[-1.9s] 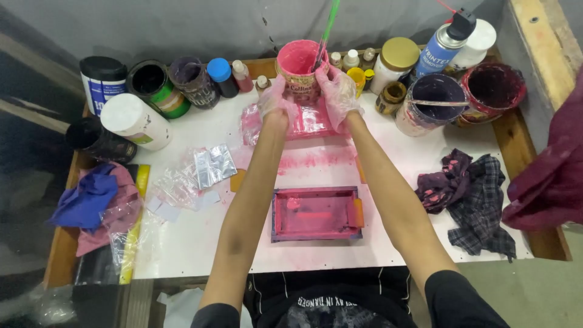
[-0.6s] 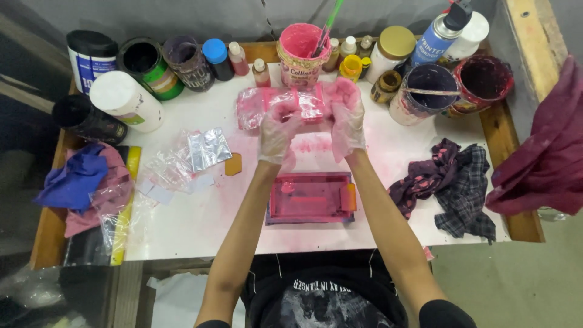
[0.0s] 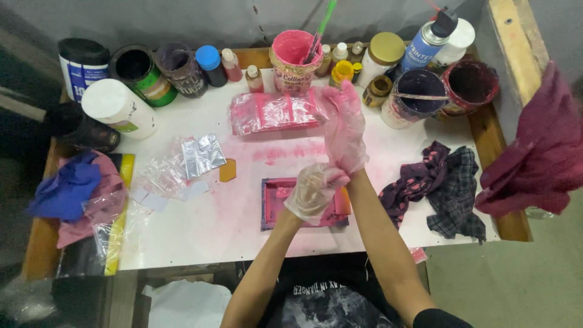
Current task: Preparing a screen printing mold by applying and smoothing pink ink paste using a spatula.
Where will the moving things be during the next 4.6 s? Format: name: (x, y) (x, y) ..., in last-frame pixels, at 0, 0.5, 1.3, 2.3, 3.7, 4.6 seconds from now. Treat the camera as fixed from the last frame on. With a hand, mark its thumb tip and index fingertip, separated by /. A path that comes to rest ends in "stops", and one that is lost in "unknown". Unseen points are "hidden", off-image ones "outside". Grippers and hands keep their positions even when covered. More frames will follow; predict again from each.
clear plastic strip: hidden hidden hidden (164, 171) (297, 168) (300, 168)
left hand: (351, 175)/(344, 174) (266, 133)/(270, 129) (95, 199)/(111, 189) (103, 185)/(119, 183) (261, 144)/(262, 135) (265, 173)/(255, 169)
right hand: (343, 92)/(342, 80) (293, 118)/(301, 92) (170, 164)/(184, 159) (174, 135)/(171, 139) (348, 155)/(350, 155) (347, 159)/(351, 156)

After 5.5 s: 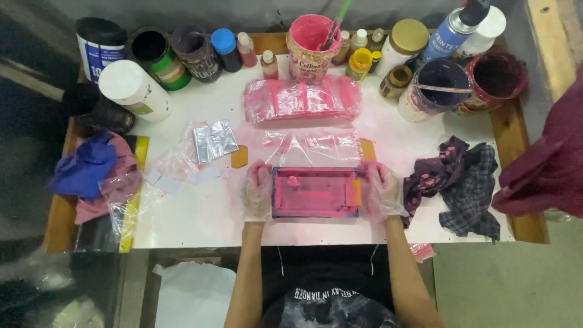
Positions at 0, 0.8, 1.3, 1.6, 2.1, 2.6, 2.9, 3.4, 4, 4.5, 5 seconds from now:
pink-stained screen printing frame: (315, 192) (318, 209) stops
clear plastic strip: (310, 148) (310, 148) (309, 148) (310, 147) (311, 152) (306, 158) stops
left hand: (267, 171)/(267, 163) (263, 154)/(262, 153) (262, 146)/(256, 146) (279, 139)/(265, 136) (267, 141)/(263, 139) (261, 150)/(254, 138) (259, 150)/(256, 140) (259, 152)/(254, 140) (243, 142)/(225, 130) (396, 151)/(402, 129) (443, 173)/(444, 164)
right hand: (370, 162)/(360, 165) (373, 155)/(367, 160) (357, 139)/(357, 139) (361, 141)/(359, 139) (361, 139)/(365, 132) (353, 145)/(354, 135) (355, 153)/(356, 135) (364, 143)/(367, 129) (389, 134)/(381, 114) (509, 182)/(475, 137) (474, 172)/(483, 147)

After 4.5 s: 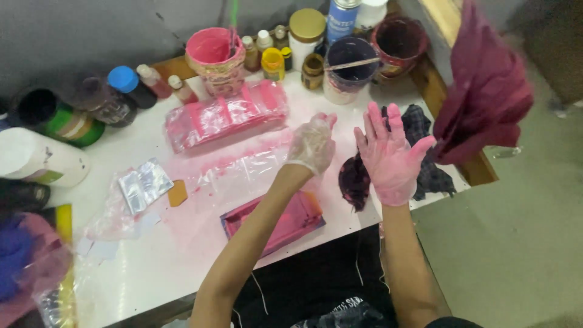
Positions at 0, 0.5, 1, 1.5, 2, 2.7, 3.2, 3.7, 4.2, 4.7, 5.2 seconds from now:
dark purple rag with pink spots: (354, 180) (392, 147) (390, 151) (388, 156) (353, 160) (365, 154) (350, 170) (320, 185) (321, 182) (359, 162) (368, 139)
left hand: (336, 140)/(336, 116) (385, 150)/(384, 141) (406, 126)/(421, 128) (408, 144)/(401, 118) (357, 116)/(374, 111) (386, 146)/(378, 136) (328, 117)/(367, 124) (397, 188)/(383, 190) (381, 186)/(374, 191) (362, 150)/(385, 148) (341, 137)/(355, 117)
right hand: (435, 141)/(392, 104) (403, 141)/(407, 114) (400, 159)/(409, 147) (396, 158)/(393, 122) (352, 182)/(374, 164) (356, 144)/(376, 110) (385, 174)/(394, 123) (414, 143)/(437, 109) (413, 132)/(413, 105) (385, 158)/(358, 133) (362, 136)/(363, 123)

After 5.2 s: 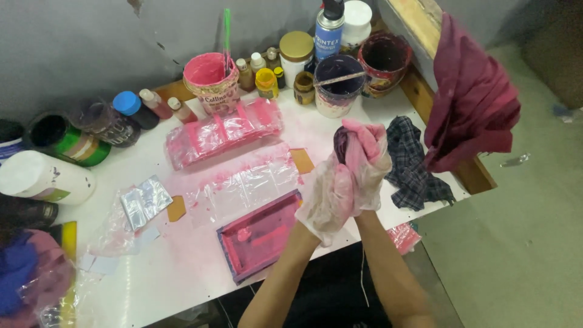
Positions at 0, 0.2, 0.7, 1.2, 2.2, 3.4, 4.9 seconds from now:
pink-stained screen printing frame: (262, 237) (262, 237) (262, 237) (262, 237) (268, 238) (274, 239) (274, 239)
small orange squeegee: (302, 206) (302, 206) (302, 206) (302, 206) (297, 220) (309, 221) (309, 221)
dark purple rag with pink spots: (342, 144) (334, 164) (353, 127) (350, 134) (353, 143) stops
left hand: (313, 144)/(326, 124) (315, 135)/(330, 115) (366, 161)/(346, 130) (296, 160)/(299, 174) (197, 254)/(203, 233) (218, 222)/(218, 200) (265, 170)/(260, 149)
right hand: (334, 142)/(335, 128) (339, 145)/(316, 153) (374, 105)/(361, 114) (351, 121)/(354, 117) (291, 195)/(294, 195) (291, 183)/(295, 182) (284, 144)/(276, 140)

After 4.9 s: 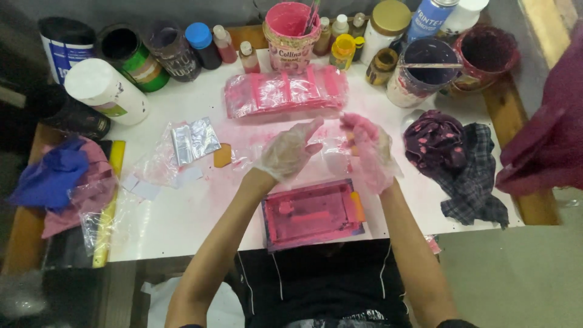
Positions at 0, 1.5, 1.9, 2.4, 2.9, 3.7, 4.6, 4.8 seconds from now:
pink-stained screen printing frame: (312, 215) (319, 204) (322, 152) (317, 109) (303, 118) (324, 140) (338, 132) (367, 121)
small orange squeegee: (354, 207) (368, 192) (374, 161) (342, 156) (315, 169) (354, 117) (385, 98) (408, 85)
left hand: (323, 145)/(322, 122) (332, 178)/(321, 172) (323, 79)/(330, 63) (310, 96)/(282, 83) (285, 96)/(268, 83) (319, 114)/(303, 104) (334, 106)/(323, 93) (339, 103)/(345, 87)
right hand: (357, 123)/(348, 117) (354, 155)/(353, 166) (369, 127)/(371, 131) (367, 133)/(366, 146) (328, 178)/(323, 165) (364, 124)/(364, 116) (391, 99)/(391, 98) (412, 81)/(413, 79)

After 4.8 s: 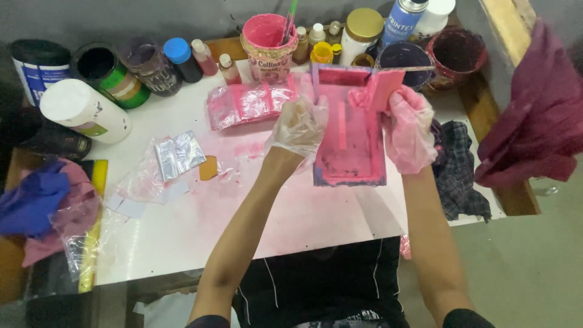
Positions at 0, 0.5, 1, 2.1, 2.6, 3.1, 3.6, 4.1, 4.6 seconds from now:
pink-stained screen printing frame: (348, 126) (348, 133) (322, 161) (322, 162) (323, 162) (320, 162) (321, 158) (318, 163) (318, 158)
small orange squeegee: (383, 90) (376, 91) (336, 127) (333, 130) (331, 131) (311, 133) (317, 173) (309, 137) (318, 178)
left hand: (318, 111)/(323, 94) (316, 131)/(314, 137) (298, 162)/(293, 167) (301, 159)/(297, 164) (308, 174)/(292, 124) (313, 194)/(296, 136) (310, 192)/(295, 138) (311, 192)/(298, 131) (315, 187)/(297, 129)
right hand: (386, 86)/(387, 84) (371, 81)/(372, 77) (341, 128)/(336, 126) (341, 133)/(337, 134) (340, 133)/(338, 135) (322, 126)/(322, 126) (330, 163)/(331, 161) (318, 139)/(319, 137) (327, 175)/(328, 170)

